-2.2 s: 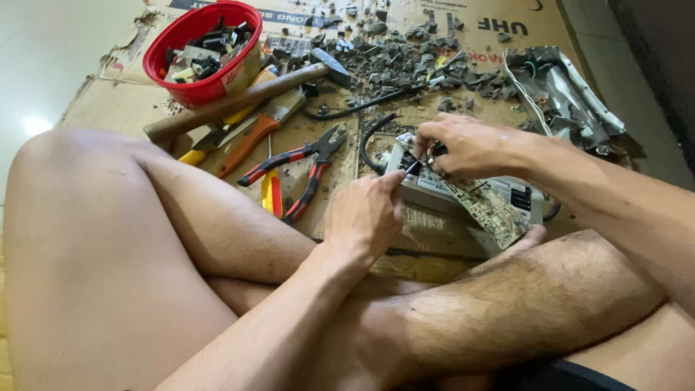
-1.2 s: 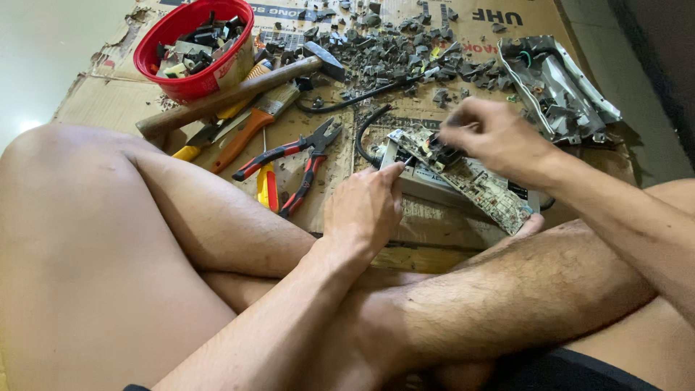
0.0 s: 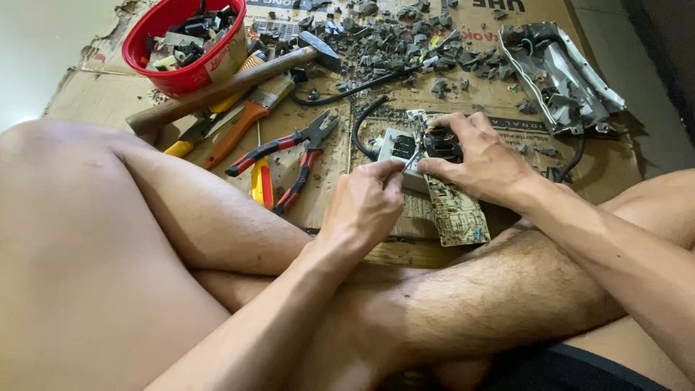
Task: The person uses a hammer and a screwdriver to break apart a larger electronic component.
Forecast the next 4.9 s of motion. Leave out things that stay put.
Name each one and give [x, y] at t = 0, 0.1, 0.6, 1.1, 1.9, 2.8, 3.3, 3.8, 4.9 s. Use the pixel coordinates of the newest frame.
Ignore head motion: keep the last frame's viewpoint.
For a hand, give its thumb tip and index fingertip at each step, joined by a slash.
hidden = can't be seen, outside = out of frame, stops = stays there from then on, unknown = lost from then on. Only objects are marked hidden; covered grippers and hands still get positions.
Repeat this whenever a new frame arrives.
amber-handled screwdriver: [407, 165] [408, 166] [404, 164] [376, 155] [373, 203] stops
red and black pliers: [296, 149] [296, 149] [296, 149] [296, 149] [310, 143] [344, 148] [406, 169] [416, 160] [422, 153]
left hand: [393, 176]/[407, 169] [394, 176]/[411, 169] [399, 170]/[413, 163] [376, 173]/[381, 165] [292, 153]/[284, 138] [334, 168]/[330, 173] [408, 185]/[396, 190] [408, 201]/[394, 199] [433, 192]/[414, 205]
right hand: [413, 162]/[435, 125] [415, 162]/[438, 126] [414, 158]/[437, 124] [419, 160]/[442, 128] [429, 130]/[441, 134] [421, 138]/[444, 135] [430, 148]/[437, 134] [438, 149]/[449, 133] [435, 146]/[447, 132]

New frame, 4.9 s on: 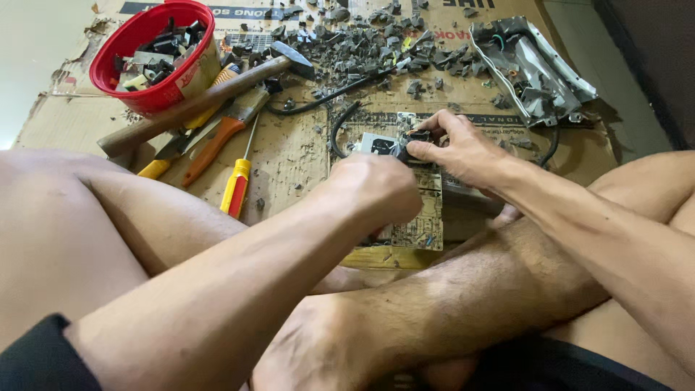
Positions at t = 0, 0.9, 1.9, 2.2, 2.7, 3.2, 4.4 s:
long circuit board: [424, 185] [431, 182] [453, 161] [456, 166] [481, 155] [440, 174] [440, 194]
red and black pliers: [395, 157] [350, 192] [360, 123] [356, 130] [353, 133] [360, 159] [359, 162]
left hand: [409, 194]/[394, 208] [357, 203]/[361, 196] [338, 127]/[348, 112] [328, 131]/[333, 120] [330, 128]/[324, 121] [350, 188]/[345, 203] [357, 189]/[344, 202]
right hand: [411, 148]/[424, 133] [399, 157]/[413, 131] [440, 113]/[430, 116] [440, 112]/[425, 126] [430, 113]/[395, 171] [401, 122]/[438, 102] [406, 126]/[410, 132]

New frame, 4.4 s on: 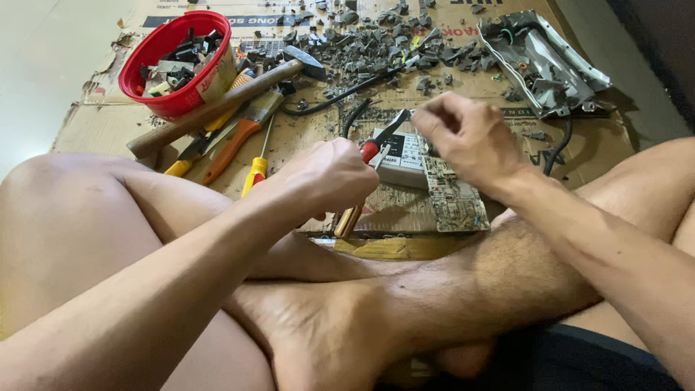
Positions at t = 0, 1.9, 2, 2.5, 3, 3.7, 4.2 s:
long circuit board: [448, 182] [448, 176] [448, 179] [441, 176] [432, 176] [424, 183] [432, 182]
amber-handled screwdriver: [351, 215] [351, 215] [351, 215] [368, 180] [384, 147] hidden hidden
red and black pliers: [368, 151] [305, 174] stops
left hand: [368, 178]/[355, 192] [220, 66]/[215, 58] [184, 36]/[188, 42] [370, 200]/[360, 200] [388, 152]/[383, 165] [396, 169]/[392, 179] [401, 167]/[394, 179]
right hand: [413, 116]/[418, 124] [420, 145]/[457, 119] [415, 152]/[453, 120] [413, 158]/[432, 120] [410, 165]/[416, 124] [418, 166]/[416, 129] [421, 160]/[417, 125]

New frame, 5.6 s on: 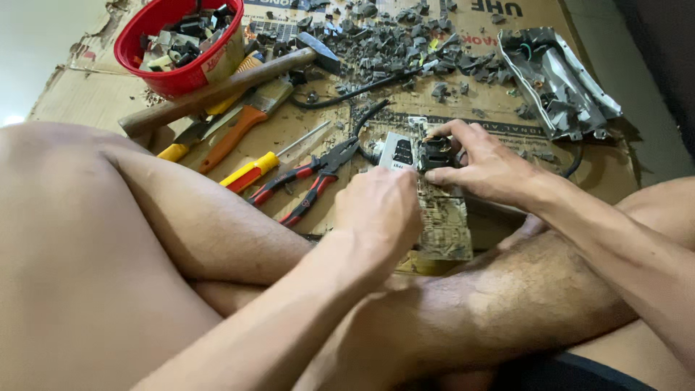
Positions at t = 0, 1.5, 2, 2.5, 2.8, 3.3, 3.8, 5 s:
long circuit board: [440, 193] [443, 170] [438, 191] [434, 188] [433, 188] [434, 189] [437, 192] [447, 205]
amber-handled screwdriver: hidden [410, 148] [406, 155] [416, 161] [413, 159] [416, 148] [415, 157] [407, 176]
left hand: [401, 194]/[402, 200] [400, 161]/[412, 169] [397, 165]/[407, 175] [410, 163]/[418, 161] [406, 163]/[411, 162] [414, 161]/[415, 160] [401, 161]/[408, 158] [398, 182]/[409, 176]
right hand: [429, 185]/[435, 139] [434, 145]/[435, 147] [417, 164]/[451, 151] [423, 160]/[452, 149] [419, 159]/[452, 150] [421, 161]/[449, 150] [426, 164]/[454, 151] [422, 153]/[423, 137]

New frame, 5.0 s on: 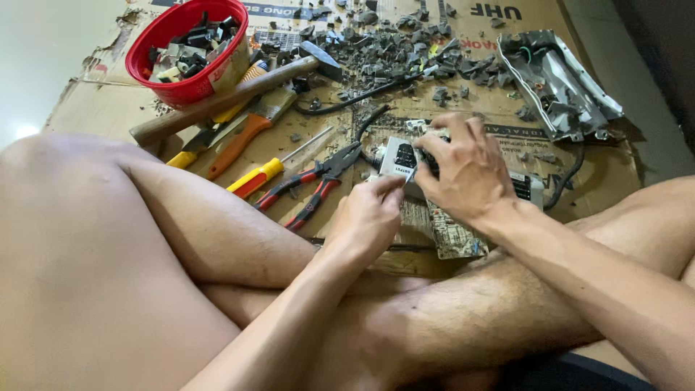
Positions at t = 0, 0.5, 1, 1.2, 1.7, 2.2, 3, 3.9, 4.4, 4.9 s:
long circuit board: [447, 206] [433, 173] [443, 184] [444, 184] [431, 158] [432, 163] [429, 146] [428, 165] [418, 163] [417, 163]
amber-handled screwdriver: [407, 179] [407, 185] [404, 173] [405, 175] [387, 142] [399, 149] [385, 163] [390, 145] [392, 137] [397, 135]
left hand: [398, 185]/[409, 179] [401, 194]/[407, 191] [395, 182]/[403, 178] [388, 184]/[397, 185] [373, 146]/[376, 153] [384, 149]/[391, 153] [373, 165]/[371, 173] [394, 141]/[389, 152] [416, 123]/[411, 125] [409, 128]/[409, 115]
right hand: [422, 156]/[422, 141] [426, 166]/[426, 159] [428, 168]/[447, 143] [431, 162]/[446, 141] [425, 144]/[424, 132] [421, 145]/[425, 137] [420, 158]/[445, 124] [413, 171]/[424, 143] stops

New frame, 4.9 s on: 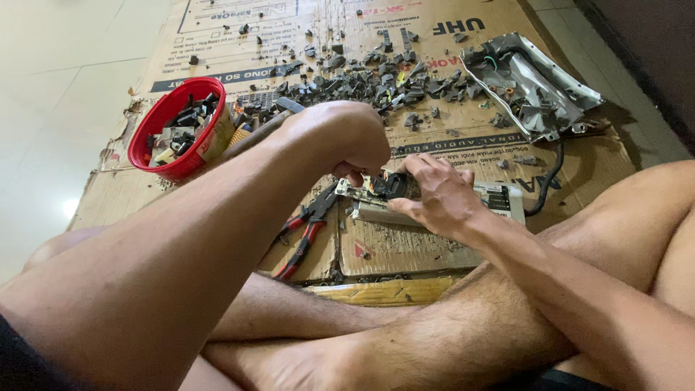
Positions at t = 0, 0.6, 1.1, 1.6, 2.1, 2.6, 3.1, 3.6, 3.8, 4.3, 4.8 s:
amber-handled screwdriver: [362, 177] [375, 173] [401, 140] [401, 138] [398, 133] [398, 140] [395, 133] [394, 135] [394, 127] [398, 134] [411, 113]
wooden-handled hammer: [245, 142] [245, 142] [245, 142] [245, 142] [245, 150] [245, 169] [257, 151] [313, 168] [333, 137] [335, 121] [378, 112]
left hand: [368, 170]/[372, 155] [380, 164]/[383, 159] [351, 93]/[341, 123] [276, 203]/[246, 188] [235, 182]/[205, 160] [243, 196]/[211, 177] [267, 177]/[245, 162] [319, 126]/[323, 177] [322, 144]/[318, 184] [324, 124]/[328, 163] [338, 108]/[340, 138]
right hand: [392, 202]/[398, 176] [374, 182]/[396, 171] [382, 169]/[392, 180] [381, 172]/[392, 186] [381, 169]/[390, 185] [379, 172]/[390, 191] [378, 170]/[392, 191] [376, 172]/[390, 192] [374, 171]/[391, 193] [381, 170]/[405, 193] [414, 172]/[421, 188]

